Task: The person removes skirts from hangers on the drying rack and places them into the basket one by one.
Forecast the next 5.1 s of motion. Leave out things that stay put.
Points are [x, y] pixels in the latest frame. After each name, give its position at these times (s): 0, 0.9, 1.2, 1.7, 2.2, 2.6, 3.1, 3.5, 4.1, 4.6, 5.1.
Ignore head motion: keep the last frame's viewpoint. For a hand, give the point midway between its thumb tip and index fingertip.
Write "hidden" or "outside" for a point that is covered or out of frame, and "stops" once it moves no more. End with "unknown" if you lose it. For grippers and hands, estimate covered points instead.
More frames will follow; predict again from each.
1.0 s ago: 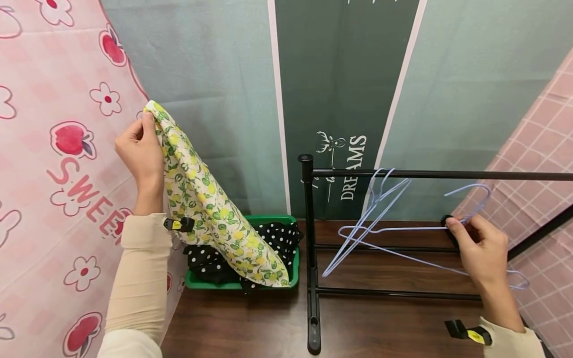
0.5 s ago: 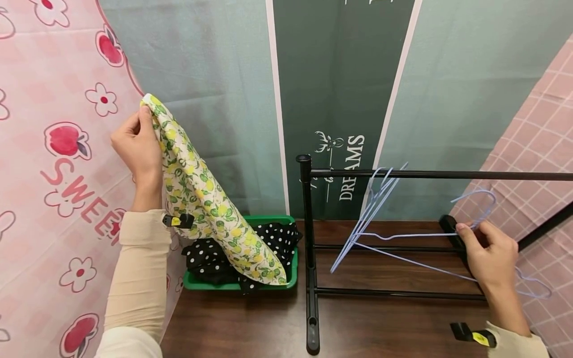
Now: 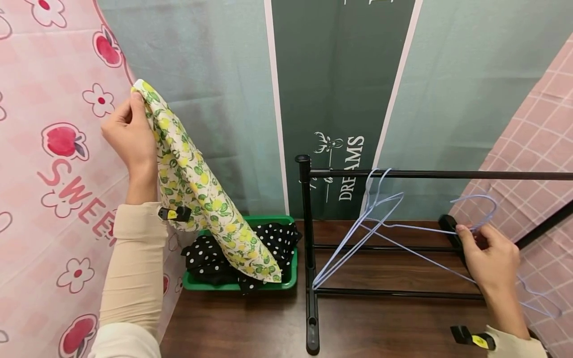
lemon print skirt: [202, 193] [230, 207] [235, 211] [244, 222] [255, 241] [263, 245] [273, 252] [274, 259] [276, 262] [270, 256] [270, 256]
light blue wire hanger: [457, 245] [439, 223] [440, 222] [436, 223] [433, 223] [430, 223] [431, 223] [436, 225] [445, 223] [449, 220] [446, 215]
left hand: [141, 104] [186, 121] [194, 127] [203, 137] [219, 156] [246, 176] [268, 203] [282, 229] [295, 243] [303, 227] [314, 212]
right hand: [476, 235] [463, 217] [460, 215] [456, 216] [453, 216] [451, 216] [452, 217] [456, 218] [470, 216] [470, 210] [467, 203]

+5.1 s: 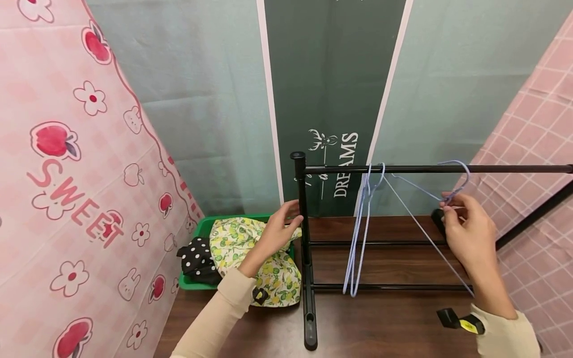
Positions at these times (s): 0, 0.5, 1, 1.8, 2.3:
light blue wire hanger: [436, 214] [428, 210] [415, 210] [400, 219] hidden
right hand: [457, 202] [450, 196] [436, 197] [416, 205] unknown

